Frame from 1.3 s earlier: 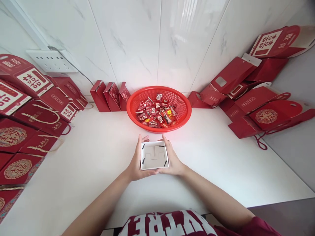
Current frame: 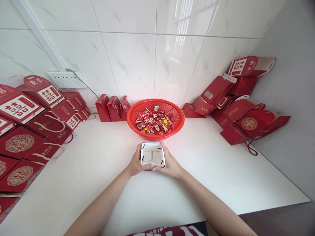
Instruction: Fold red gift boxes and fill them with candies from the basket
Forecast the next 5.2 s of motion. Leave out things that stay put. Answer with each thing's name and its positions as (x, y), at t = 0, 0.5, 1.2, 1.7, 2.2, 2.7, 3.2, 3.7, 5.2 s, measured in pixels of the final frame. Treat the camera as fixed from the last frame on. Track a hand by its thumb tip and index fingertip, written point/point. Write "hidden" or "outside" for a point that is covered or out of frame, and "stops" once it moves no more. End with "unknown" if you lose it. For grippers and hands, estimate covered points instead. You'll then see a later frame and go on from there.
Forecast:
red square candy packet: hidden hidden hidden hidden hidden hidden (160, 119) (158, 119) (148, 154)
left hand: (154, 165)/(148, 145) (150, 162)/(145, 142) (149, 161)/(146, 141) (149, 163)/(147, 143) stops
right hand: (153, 169)/(160, 141) (147, 112)/(142, 116) (148, 122)/(148, 116) (159, 121)/(159, 116) (158, 120)/(158, 115) (155, 123)/(155, 119) (158, 122)/(157, 117) (156, 122)/(157, 117) (157, 137)/(151, 129)

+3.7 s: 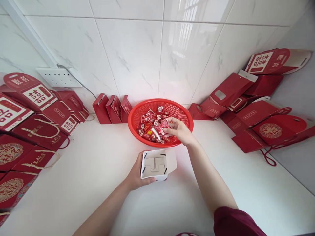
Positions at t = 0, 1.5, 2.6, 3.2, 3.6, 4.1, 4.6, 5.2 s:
red square candy packet: (165, 126) (153, 166) (153, 167) (153, 167) (153, 167) (154, 167) (153, 166) (151, 168)
small red wrapped candy: hidden hidden hidden (163, 128) (162, 129) (162, 129) (157, 170) (159, 172)
right hand: (163, 130)/(163, 123) (162, 144)/(155, 134) (159, 139)/(150, 137) (164, 129)/(159, 126) (163, 130)/(160, 128) (163, 134)/(160, 126) (161, 142)/(153, 139) (144, 133)/(143, 131)

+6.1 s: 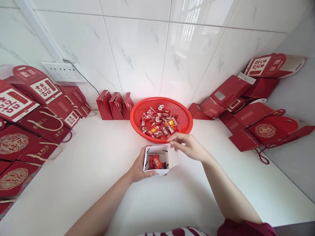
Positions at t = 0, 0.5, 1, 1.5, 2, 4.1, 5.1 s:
red gift box with white interior: (157, 160) (156, 165) (158, 163) (158, 172) (156, 176) hidden hidden
orange-red wrapped candy: (157, 163) (150, 165) hidden hidden hidden hidden hidden
left hand: (157, 173)/(154, 148) (139, 157)/(143, 151) (149, 165)/(151, 155) (148, 165)/(153, 156) (160, 189)/(156, 164) unknown
right hand: (171, 142)/(168, 143) (172, 176)/(168, 154) (167, 174)/(165, 168) (167, 168)/(164, 152) (168, 175)/(163, 159) (171, 169)/(167, 161) (213, 129)/(213, 124)

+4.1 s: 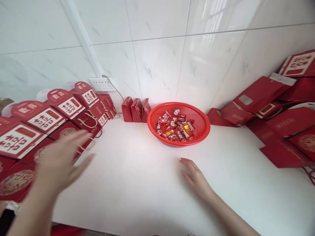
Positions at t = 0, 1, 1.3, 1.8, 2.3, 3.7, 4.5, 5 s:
red gift box with gold emblem and cord handle: (306, 143) (306, 143) (306, 143) outside hidden (172, 168) (173, 167) (174, 170)
right hand: (185, 171)/(181, 162) (237, 135)/(238, 130) outside outside unknown

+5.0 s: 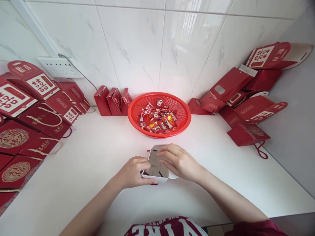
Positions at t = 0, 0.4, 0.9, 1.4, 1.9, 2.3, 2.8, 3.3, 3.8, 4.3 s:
red gift box with gold emblem and cord handle: (157, 165) (157, 166) (158, 162) (152, 155) (149, 152) stops
red square candy packet: hidden hidden hidden hidden hidden hidden (156, 122) (153, 142) (156, 153) (156, 152)
left hand: (158, 184)/(145, 176) (158, 181)/(154, 156) (160, 178)/(147, 141) (153, 168)/(147, 138) (151, 164)/(144, 138) stops
right hand: (162, 162)/(159, 159) (162, 152)/(156, 150) (168, 142)/(159, 152) (166, 126)/(165, 130) (156, 116)/(153, 110) (159, 124)/(157, 119) (159, 137)/(159, 131) (156, 126)/(156, 132) (155, 137)/(153, 126) (159, 134)/(150, 130)

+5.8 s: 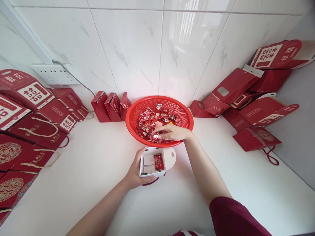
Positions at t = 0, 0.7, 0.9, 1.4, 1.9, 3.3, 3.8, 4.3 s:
dark red wrapped candy: hidden hidden hidden hidden (154, 127) (151, 169) stops
right hand: (157, 138)/(151, 137) (160, 137)/(152, 136) (159, 136)/(152, 135) (162, 134)/(152, 132) (158, 129)/(152, 127) (162, 138)/(158, 137) (159, 120)/(160, 119) (156, 118)/(156, 118)

